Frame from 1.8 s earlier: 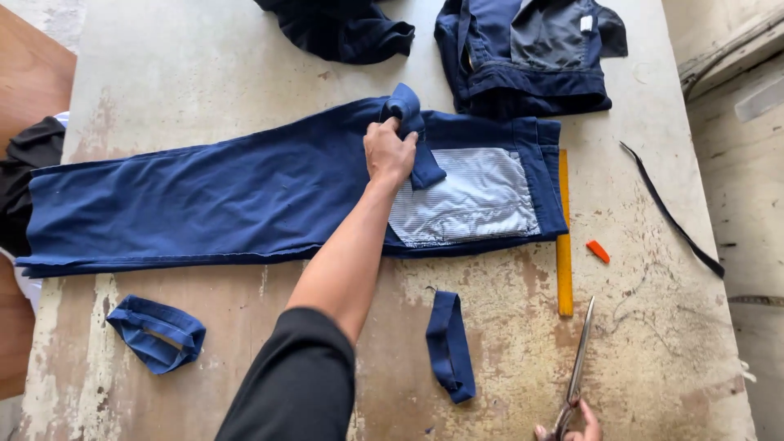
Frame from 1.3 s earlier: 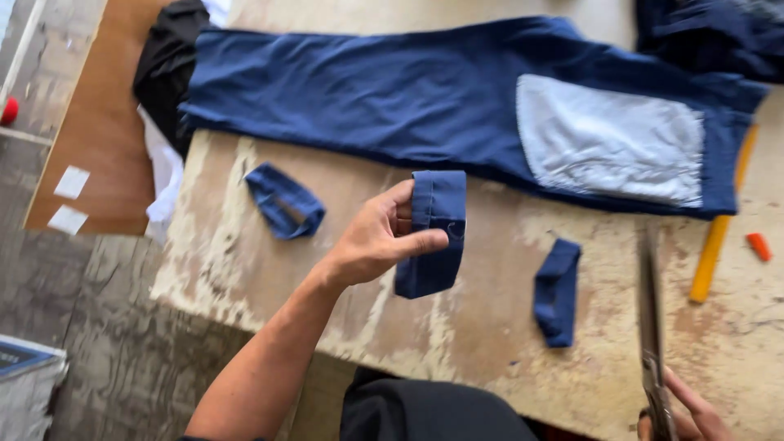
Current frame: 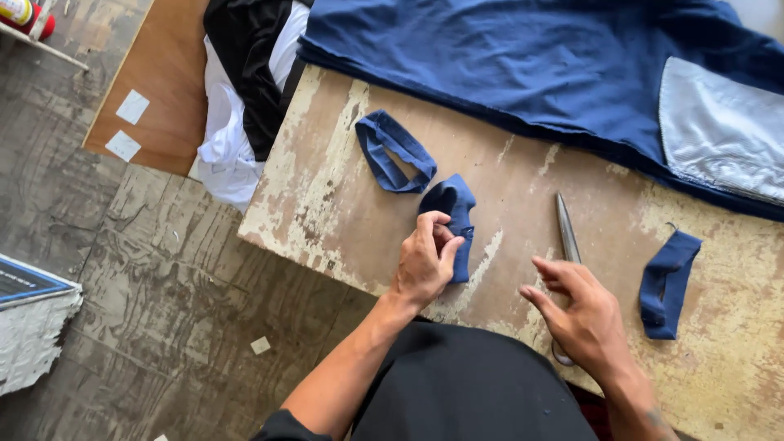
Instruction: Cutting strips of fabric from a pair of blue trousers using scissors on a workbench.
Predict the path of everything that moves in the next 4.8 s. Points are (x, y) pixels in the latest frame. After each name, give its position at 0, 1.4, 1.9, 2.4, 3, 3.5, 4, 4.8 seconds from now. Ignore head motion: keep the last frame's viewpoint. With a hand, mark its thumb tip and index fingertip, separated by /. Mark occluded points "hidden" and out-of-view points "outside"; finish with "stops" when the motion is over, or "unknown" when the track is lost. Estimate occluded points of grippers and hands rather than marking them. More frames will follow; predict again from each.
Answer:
large metal tailor's scissors: (572, 255) (572, 255) (572, 255) (572, 255) (572, 255) (578, 275) (552, 368) (519, 368)
wide blue trouser cuff offcut: (451, 223) (496, 291) (478, 173) (470, 219) (456, 217) stops
left hand: (461, 243)/(448, 223) (494, 266)/(491, 260) (472, 235)/(473, 239) (479, 285)/(471, 272) (473, 260)/(475, 240) (463, 282)/(467, 273) (452, 289)/(447, 282) (574, 327)/(560, 311)
right hand: (524, 299)/(536, 260) (508, 279)/(511, 277) (512, 232)/(501, 228) (512, 285)/(485, 264) (507, 294)/(500, 260) (572, 359)/(599, 326) outside/(569, 382) (521, 415)/(522, 366)

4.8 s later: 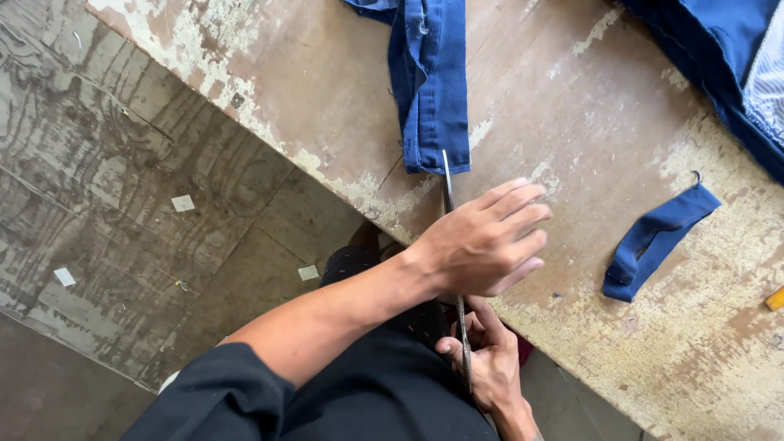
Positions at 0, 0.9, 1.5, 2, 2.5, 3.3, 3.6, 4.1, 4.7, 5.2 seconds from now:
large metal tailor's scissors: (461, 304) (474, 282) (491, 304) (532, 305) (594, 306) outside outside (734, 278) (722, 280) (702, 316)
wide blue trouser cuff offcut: (431, 83) (431, 83) (431, 83) (476, 97) (545, 66) (562, 96) (551, 84) (570, 83) (572, 92) (563, 62)
left hand: (541, 263)/(531, 240) (552, 272)/(576, 205) (464, 158)/(433, 133) (469, 81)/(451, 75) (534, 74)/outside (546, 134)/outside (544, 93)/outside (561, 117)/outside (556, 132)/outside (572, 54)/outside
right hand: (439, 342)/(458, 290) (452, 346)/(472, 283) (465, 373)/(478, 308) unknown

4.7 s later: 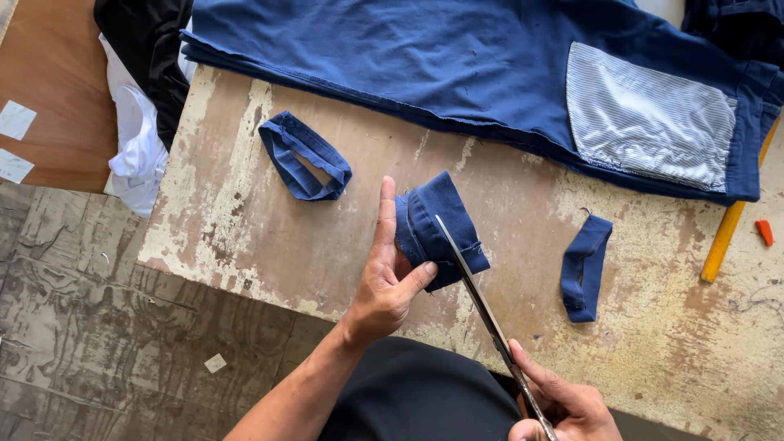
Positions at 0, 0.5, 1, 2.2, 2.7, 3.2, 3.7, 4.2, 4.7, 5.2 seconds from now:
large metal tailor's scissors: (500, 341) (512, 347) (500, 342) (505, 343) (504, 346) (498, 342) (515, 354) (496, 353) (502, 351) (488, 338)
wide blue trouser cuff offcut: (440, 230) (432, 211) (455, 235) (444, 208) (454, 232) (448, 227) (436, 196) (421, 203) (434, 199) (445, 224)
left hand: (435, 262)/(386, 181) (423, 221)/(371, 160) (447, 250)/(397, 174) (442, 227)/(375, 142) (450, 249)/(388, 162) (441, 252)/(385, 162) (439, 221)/(384, 134) (417, 209)/(376, 134) (422, 216)/(384, 133) (421, 227)/(384, 162)
right hand: (506, 424)/(511, 347) (532, 421)/(524, 356) (518, 422)/(514, 347) (538, 407)/(517, 357) (521, 440)/(512, 350) (506, 430)/(512, 350) (544, 424)/(529, 362) (526, 423)/(515, 362) (549, 435)/(509, 352) (504, 425)/(501, 338)

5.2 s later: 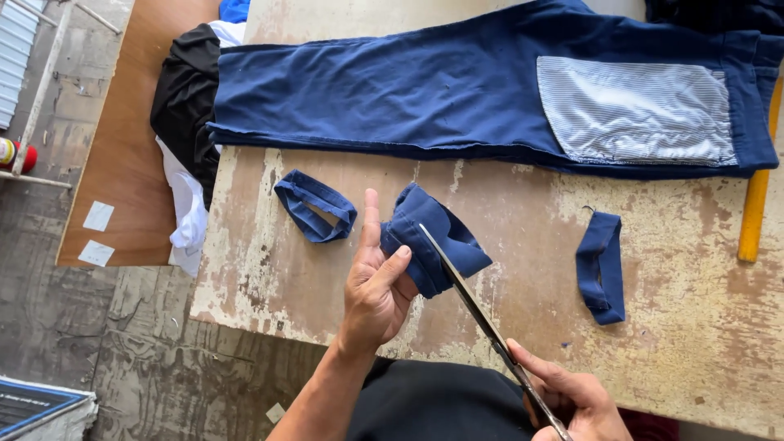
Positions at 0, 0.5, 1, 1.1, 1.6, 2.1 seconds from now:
large metal tailor's scissors: (497, 344) (502, 338) (506, 336) (510, 340) (555, 338) (575, 327)
wide blue trouser cuff offcut: (432, 240) (431, 246) (429, 241) (427, 238) (435, 219) (471, 244)
left hand: (405, 246)/(369, 195) (412, 254)/(375, 200) (413, 254)/(375, 199) (409, 249)/(374, 198) (427, 222)/(366, 194) (469, 259)/(389, 227)
right hand: (522, 431)/(512, 344) (536, 431)/(517, 339) (519, 423)/(520, 341) (523, 425)/(523, 344) (592, 397)/(573, 338) (631, 400)/(582, 321)

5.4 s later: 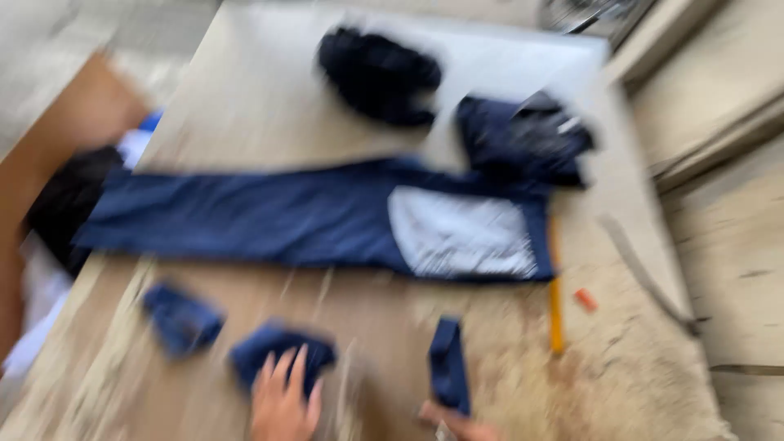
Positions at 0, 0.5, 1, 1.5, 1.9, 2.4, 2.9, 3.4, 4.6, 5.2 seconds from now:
large metal tailor's scissors: hidden outside (359, 421) outside outside outside outside (408, 347) (395, 361) (395, 361)
wide blue trouser cuff offcut: (282, 353) (267, 360) (263, 365) (261, 367) (244, 364) (244, 364) (244, 364) (265, 390) outside (311, 380)
left hand: (318, 381)/(303, 351) (299, 389)/(289, 378) (297, 392)/(283, 385) (297, 392)/(282, 375) (317, 407)/(314, 396) (400, 400)/(390, 339) (279, 369)/(281, 360) (251, 374)/(234, 375) (324, 440)/outside (291, 349)/(278, 331)

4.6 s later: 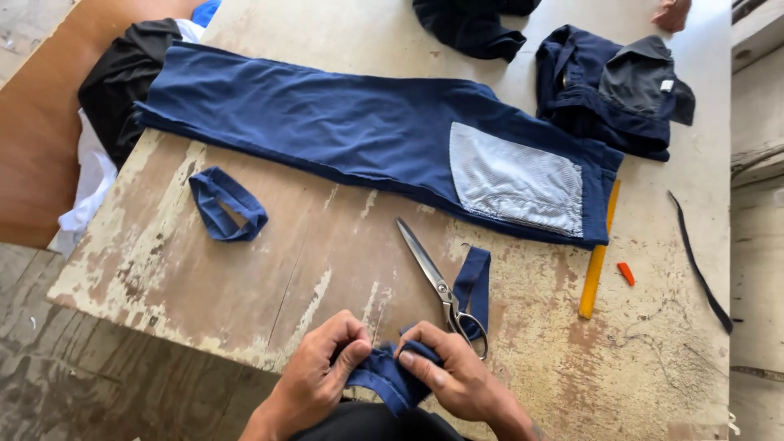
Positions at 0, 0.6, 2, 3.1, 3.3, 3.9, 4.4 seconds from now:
large metal tailor's scissors: (442, 288) (442, 288) (449, 288) (428, 380) (423, 400) (383, 377) (367, 357)
wide blue trouser cuff offcut: (390, 375) (350, 292) (346, 269) (338, 270) (334, 275) (328, 274) (325, 272)
left hand: (368, 341)/(363, 353) (331, 262)/(324, 241) (366, 306)/(340, 262) (340, 335)/(332, 306) (337, 335)/(332, 313) (330, 320)/(336, 321) (328, 320)/(335, 327)
right hand: (401, 354)/(401, 359) (380, 276)/(384, 251) (450, 324)/(455, 302) unknown

